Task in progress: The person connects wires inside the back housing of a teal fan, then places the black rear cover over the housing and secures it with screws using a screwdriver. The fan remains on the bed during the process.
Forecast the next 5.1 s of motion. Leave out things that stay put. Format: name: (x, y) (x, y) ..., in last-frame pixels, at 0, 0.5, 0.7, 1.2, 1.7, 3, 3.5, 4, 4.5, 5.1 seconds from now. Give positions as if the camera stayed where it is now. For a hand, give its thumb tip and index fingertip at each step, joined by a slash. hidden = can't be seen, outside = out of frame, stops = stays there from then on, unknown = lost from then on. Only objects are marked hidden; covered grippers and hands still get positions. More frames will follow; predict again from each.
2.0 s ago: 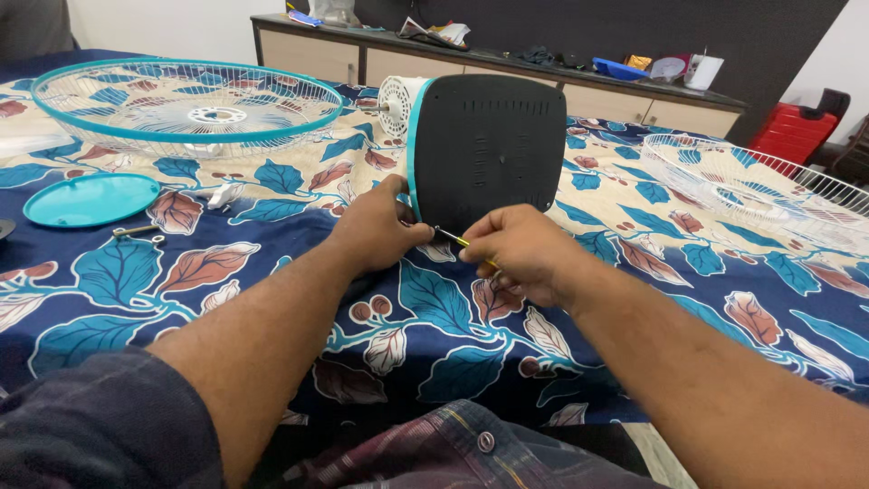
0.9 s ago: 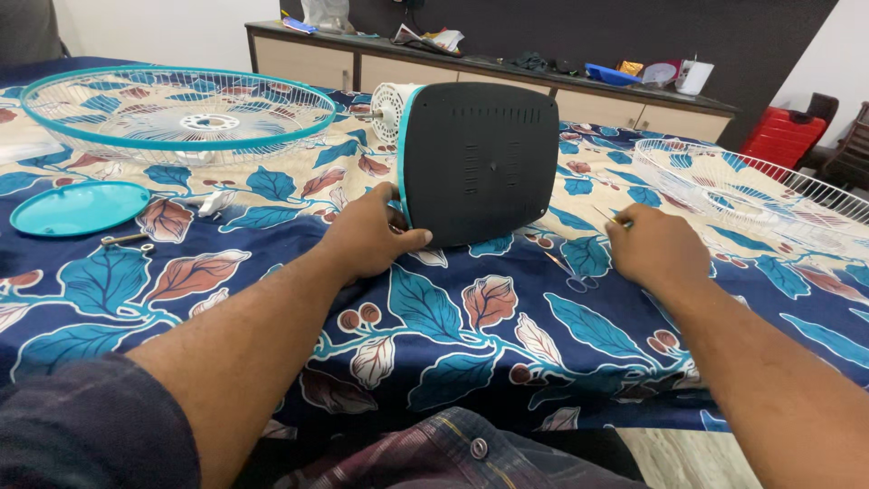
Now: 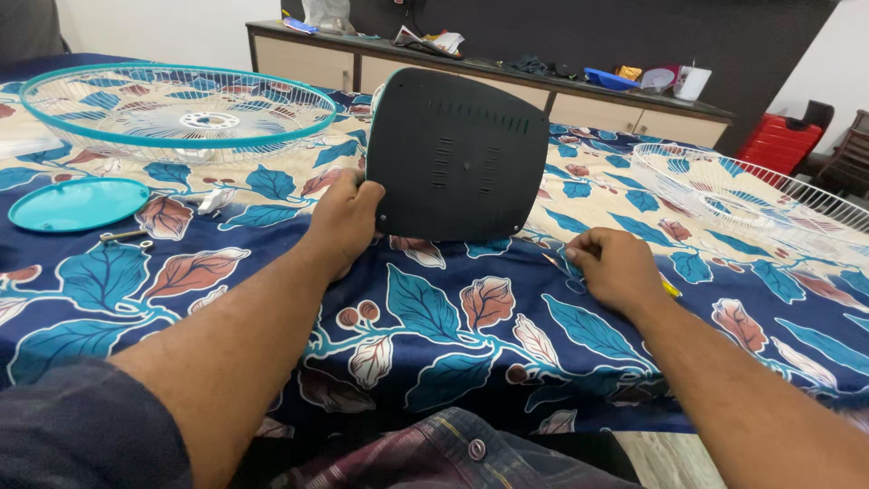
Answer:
yellow-handled screwdriver: (667, 285) hidden hidden hidden hidden (634, 269) (635, 229) (572, 131) (574, 135) (567, 130)
left hand: (380, 187)/(386, 179) (381, 175)/(325, 120) (421, 152)/(384, 59) (410, 189)/(371, 153) (416, 189)/(377, 149) (411, 191)/(375, 160) (410, 192)/(372, 164) (410, 191)/(373, 162) (413, 191)/(372, 159) (415, 193)/(370, 152)
right hand: (568, 254)/(571, 250) (581, 247)/(587, 241) (572, 215)/(572, 209) (539, 116)/(535, 114) (534, 115)/(534, 115) (628, 247)/(639, 247) (637, 244)/(648, 242) (573, 140)/(582, 123) (579, 142)/(585, 133) (576, 132)/(579, 142)

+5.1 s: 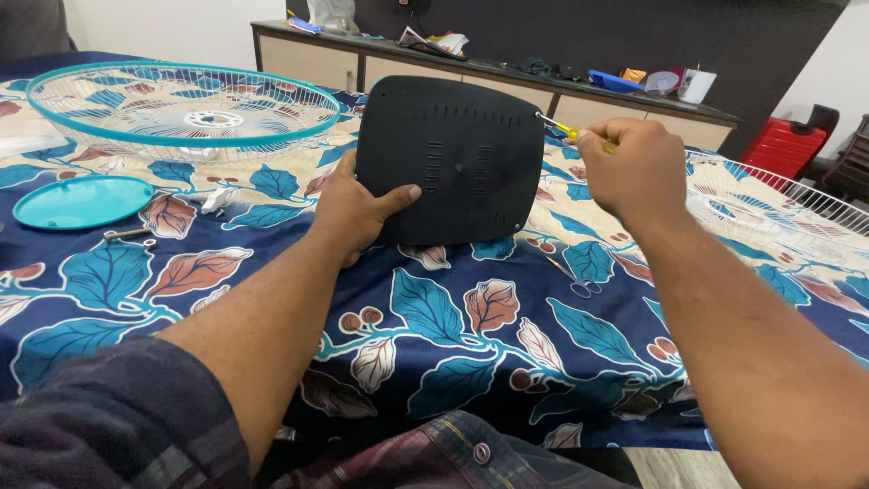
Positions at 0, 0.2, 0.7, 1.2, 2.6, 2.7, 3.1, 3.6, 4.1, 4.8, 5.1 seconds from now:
yellow-handled screwdriver: (573, 133) (577, 130) (571, 134) (568, 142) (564, 144) (566, 145) (562, 131) (560, 130) (563, 147) (557, 128) (556, 127)
right hand: (582, 135)/(585, 145) (591, 116)/(587, 145) (576, 135)/(592, 138) (570, 135)/(564, 161) (569, 132)/(548, 153) (572, 132)/(546, 148) (561, 138)/(575, 141) (560, 122)/(562, 139) (564, 123)/(558, 136) (562, 133)/(567, 129) (560, 128)/(565, 130)

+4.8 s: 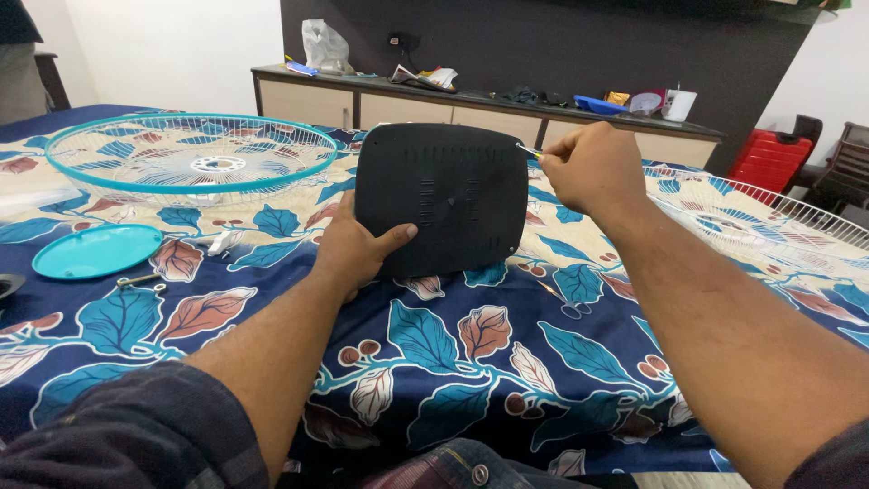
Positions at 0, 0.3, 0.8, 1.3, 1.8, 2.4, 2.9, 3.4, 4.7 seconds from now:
yellow-handled screwdriver: (540, 156) (539, 155) (554, 184) hidden hidden (633, 270) (591, 282) (468, 249) (194, 285)
left hand: (413, 233)/(367, 193) (412, 234)/(365, 191) (415, 234)/(369, 196) (408, 228)/(372, 199) (406, 226)/(379, 203) (405, 225)/(374, 200) (359, 174)/(317, 152) (483, 253)/(491, 275) (253, 210)/(202, 183)
right hand: (545, 161)/(550, 157) (543, 156)/(548, 157) (557, 163)/(547, 184) (602, 280)/(613, 274) (560, 305)/(579, 308) (611, 283)/(629, 275) (572, 306)/(590, 301) (466, 286)/(485, 264) (414, 303)/(427, 294)

